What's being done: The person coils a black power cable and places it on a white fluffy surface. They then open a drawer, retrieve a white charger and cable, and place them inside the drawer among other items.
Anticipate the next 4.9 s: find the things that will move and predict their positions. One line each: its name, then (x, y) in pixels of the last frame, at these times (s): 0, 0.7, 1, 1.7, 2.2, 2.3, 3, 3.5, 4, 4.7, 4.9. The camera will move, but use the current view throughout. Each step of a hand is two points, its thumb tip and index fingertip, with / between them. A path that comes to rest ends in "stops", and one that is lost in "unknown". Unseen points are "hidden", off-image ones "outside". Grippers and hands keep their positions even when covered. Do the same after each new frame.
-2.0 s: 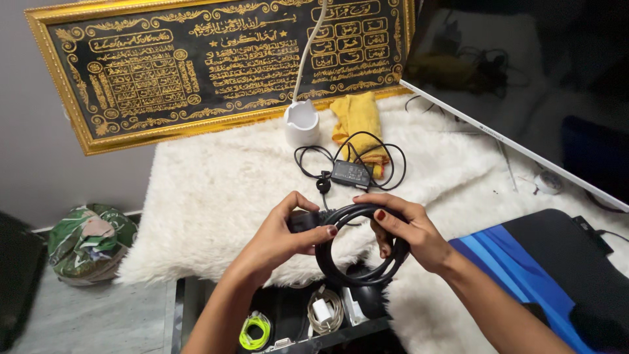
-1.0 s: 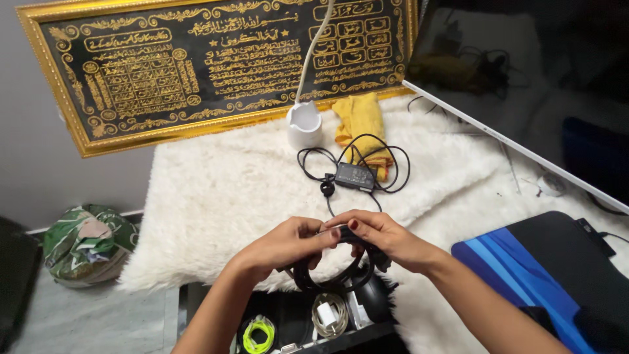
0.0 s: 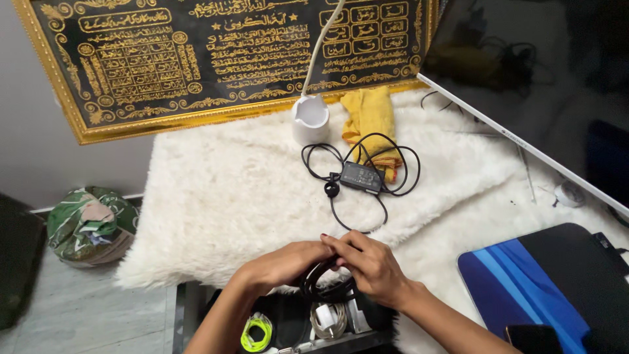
black coiled power cable: (330, 274) (328, 264) (307, 261) (316, 272) (334, 267) (335, 267) (322, 274) (321, 270) (255, 235) (225, 198) (224, 198)
left hand: (328, 251)/(335, 268) (324, 245)/(330, 258) (289, 244)/(297, 258) (319, 235)/(314, 227) (336, 231)/(332, 226) (336, 230)/(332, 227) (324, 236)/(327, 222) (323, 231)/(322, 228) (233, 200)/(236, 226) (238, 215)/(238, 197) (234, 219)/(235, 194)
right hand: (345, 259)/(326, 237) (342, 249)/(321, 229) (342, 230)/(333, 214) (361, 217)/(358, 212) (370, 225)/(367, 217) (374, 221)/(371, 215) (338, 226)/(337, 212) (369, 202)/(370, 208) (408, 190)/(404, 197) (390, 208)/(385, 216) (388, 209)/(383, 215)

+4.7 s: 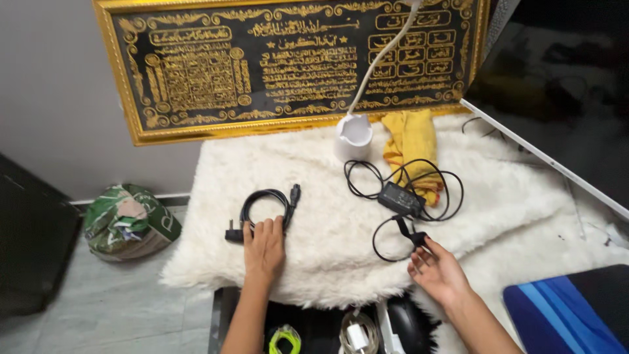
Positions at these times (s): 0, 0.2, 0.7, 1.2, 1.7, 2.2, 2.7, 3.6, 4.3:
gray desk drawer: (319, 327) (319, 327) (319, 327) (319, 327) (319, 351) outside stops
large white charger with coiled white cable: hidden hidden hidden hidden hidden (329, 321) (329, 321) (328, 319) (312, 325)
left hand: (279, 232)/(279, 214) (274, 235)/(277, 211) (273, 235)/(270, 208) (344, 300)/(348, 282) outside outside outside (323, 301)/(319, 287) (299, 320)/(296, 298)
right hand: (429, 241)/(423, 249) (427, 241)/(421, 247) (429, 242)/(423, 245) (431, 246)/(427, 251) outside outside (347, 338)/(347, 329) (332, 308)/(342, 296) (314, 314)/(321, 298)

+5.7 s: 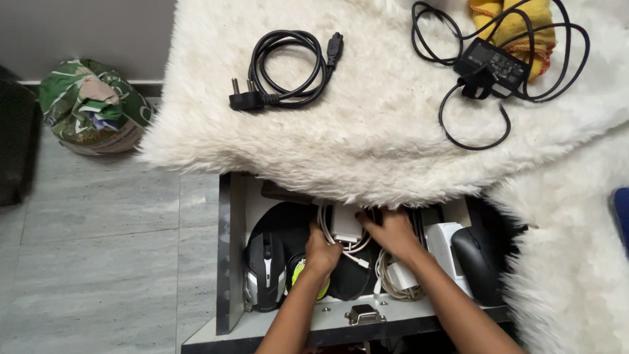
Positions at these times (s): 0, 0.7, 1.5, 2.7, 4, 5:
left hand: (339, 246)/(323, 223) (334, 241)/(324, 223) (334, 243)/(305, 212) (340, 228)/(310, 210) (342, 231)/(318, 212) (342, 232)/(327, 214)
right hand: (356, 218)/(368, 201) (370, 264)/(360, 260) (371, 244)/(368, 237) (370, 225)/(378, 215) (373, 234)/(378, 213) (369, 233)/(375, 217)

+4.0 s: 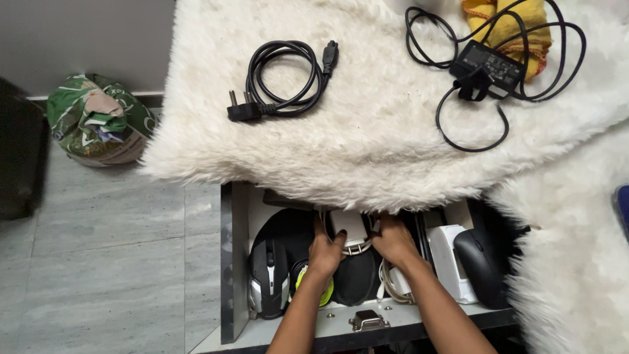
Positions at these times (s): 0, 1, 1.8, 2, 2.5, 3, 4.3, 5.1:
large white charger with coiled white cable: (348, 227) (350, 229) (350, 232) (350, 234) (351, 233) (349, 233) (354, 232) (362, 234)
left hand: (343, 233)/(319, 216) (344, 234)/(328, 217) (327, 238)/(319, 216) (326, 242)/(321, 209) (322, 235)/(324, 223) (322, 231)/(325, 209) (331, 230)/(330, 212) (366, 258)/(362, 208)
right hand: (375, 236)/(380, 214) (371, 234)/(376, 218) (371, 232)/(378, 214) (370, 232)/(376, 216) (372, 230)/(377, 212) (368, 230)/(376, 214) (374, 226)/(375, 215) (370, 222)/(375, 207)

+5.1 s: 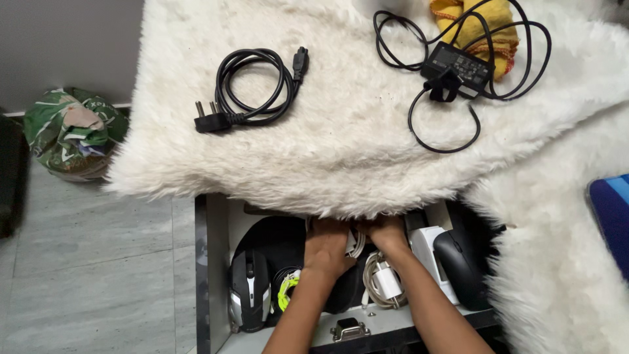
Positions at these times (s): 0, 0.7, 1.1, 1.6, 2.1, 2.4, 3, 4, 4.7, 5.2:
large white charger with coiled white cable: (349, 239) (325, 247) (320, 246) (337, 247) (324, 242) (323, 242) (327, 240) (328, 260) (294, 266) (309, 256)
left hand: (354, 263)/(348, 213) (341, 259)/(332, 240) (334, 257)/(325, 246) (327, 249)/(332, 248) (302, 239)/(308, 234) (299, 242)/(298, 233) (305, 249)/(305, 234) (322, 259)/(319, 254) (287, 267)/(285, 262) (304, 262)/(302, 255)
right hand: (357, 227)/(362, 210) (330, 238)/(333, 227) (328, 236)/(334, 232) (345, 221)/(327, 228) (342, 238)/(336, 223) (345, 247)/(345, 225) (345, 247)/(350, 219) (340, 255)/(347, 221) (359, 290)/(349, 282) (392, 257)/(381, 236)

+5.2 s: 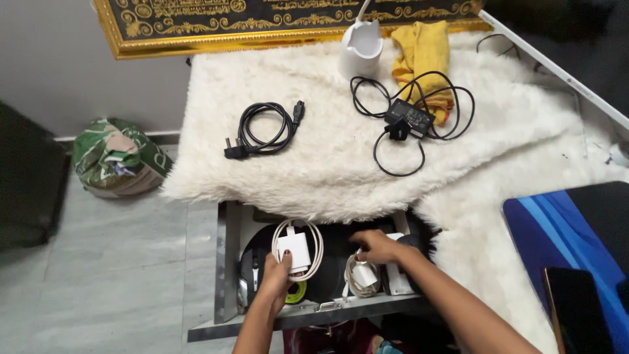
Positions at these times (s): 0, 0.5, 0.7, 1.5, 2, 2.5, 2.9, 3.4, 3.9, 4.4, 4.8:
large white charger with coiled white cable: (295, 251) (297, 260) (296, 262) (289, 262) (285, 266) (285, 265) (276, 260) (261, 260) stops
small white charger with coiled beige cable: (365, 275) (364, 271) (365, 272) (362, 271) (359, 275) (357, 277) (349, 262) (322, 268) (317, 265) (315, 268) (325, 273)
left hand: (290, 255)/(289, 250) (291, 263)/(291, 260) (290, 264)/(289, 261) (283, 263)/(284, 262) (277, 266)/(279, 264) (277, 267)/(278, 265) (268, 265)/(271, 261) (254, 264)/(256, 260) stops
right hand: (360, 257)/(353, 241) (362, 261)/(348, 257) (360, 264)/(345, 259) (359, 258)/(354, 258) (361, 263)/(355, 262) (361, 262)/(354, 265) (355, 251)/(342, 250) (326, 255)/(320, 256) (330, 256)/(320, 243) (330, 267)/(314, 265) (339, 267)/(331, 269)

